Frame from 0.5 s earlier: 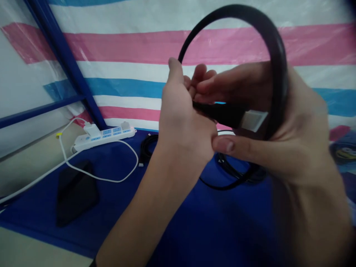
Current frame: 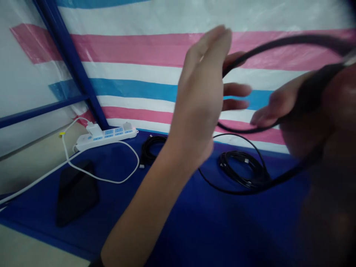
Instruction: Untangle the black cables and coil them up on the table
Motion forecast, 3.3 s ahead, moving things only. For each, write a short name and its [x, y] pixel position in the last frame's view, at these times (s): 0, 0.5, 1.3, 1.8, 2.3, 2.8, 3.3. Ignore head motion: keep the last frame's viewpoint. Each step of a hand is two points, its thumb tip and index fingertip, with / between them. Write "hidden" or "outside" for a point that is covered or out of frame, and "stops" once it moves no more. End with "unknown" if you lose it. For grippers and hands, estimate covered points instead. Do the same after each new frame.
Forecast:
black cable with wide HDMI plug: [273, 104] [252, 103] [277, 139] [246, 157] [270, 113] [255, 154] [266, 114]
left hand: [234, 35]/[242, 31] [223, 42]/[226, 57] unknown

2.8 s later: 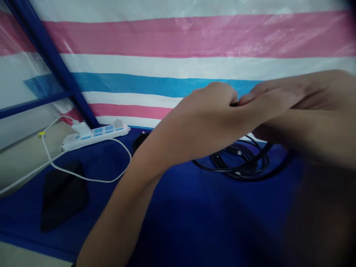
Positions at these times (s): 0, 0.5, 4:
black cable with wide HDMI plug: [242, 145] [250, 97] [222, 106]
left hand: [293, 89]/[230, 137] [241, 44]/[224, 93] unknown

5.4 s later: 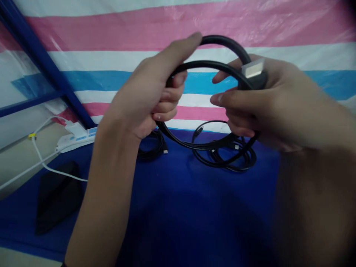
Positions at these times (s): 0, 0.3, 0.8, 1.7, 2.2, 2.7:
black cable with wide HDMI plug: [209, 100] [218, 101] [206, 130] [208, 138] [223, 106] [230, 90]
left hand: [198, 26]/[177, 76] [220, 83]/[209, 87] [204, 101]/[203, 112] [245, 111]/[213, 123] [217, 56]/[208, 94] [225, 57]/[206, 88]
right hand: [217, 92]/[218, 86] [222, 95]/[232, 102] [202, 116]/[208, 111] [208, 117]/[205, 124] [233, 89]/[224, 87] [235, 83]/[229, 80]

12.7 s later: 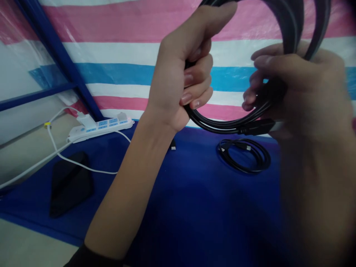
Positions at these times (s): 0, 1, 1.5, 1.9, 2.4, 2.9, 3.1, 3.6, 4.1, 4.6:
black cable with wide HDMI plug: [248, 67] [238, 50] [202, 119] [191, 136] [170, 142] [157, 136] [157, 138] [156, 135] [160, 142] [158, 143]
loosely looped black cable: [244, 156] [244, 156] [244, 156] [244, 156] [244, 156] [244, 156] [244, 156] [244, 156] [251, 159] [256, 177]
left hand: [224, 10]/[185, 54] [244, 24]/[202, 69] [205, 105]/[200, 93] [199, 124]/[204, 113] [178, 128]/[174, 125] [161, 123]/[163, 121] [159, 120]/[161, 121] [156, 123]/[154, 121] [161, 126]/[160, 121] [193, 163]/[190, 150]
right hand: [257, 60]/[251, 61] [239, 71]/[242, 68] [215, 105]/[219, 111] [199, 122]/[200, 126] [172, 129]/[176, 128] [154, 122]/[159, 118] [154, 123]/[160, 119] [184, 139]/[186, 133] [232, 168]/[235, 167] [225, 175]/[229, 171]

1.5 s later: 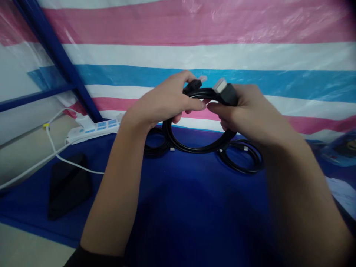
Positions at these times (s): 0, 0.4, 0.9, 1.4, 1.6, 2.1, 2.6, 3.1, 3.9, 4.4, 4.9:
black cable with wide HDMI plug: [200, 120] [190, 137] [169, 143] [156, 137] [156, 139] [155, 136] [160, 143] [157, 144] [154, 141] [152, 140] [151, 138]
loosely looped black cable: [241, 156] [241, 156] [241, 156] [241, 156] [241, 156] [241, 156] [247, 159] [251, 176] [254, 174] [252, 175] [249, 171]
left hand: [203, 107]/[199, 96] [198, 125]/[203, 114] [177, 129]/[173, 127] [160, 124]/[163, 122] [158, 121]/[160, 122] [156, 124]/[153, 122] [160, 127]/[159, 122] [192, 164]/[190, 151] [179, 147]/[172, 138] [177, 150]/[170, 142] [173, 144]/[165, 137]
right hand: [213, 107]/[217, 113] [198, 123]/[198, 127] [171, 130]/[175, 129] [154, 123]/[159, 119] [154, 124]/[159, 120] [183, 140]/[185, 134] [230, 169]/[233, 168] [224, 176]/[227, 171] [223, 177]/[228, 174] stops

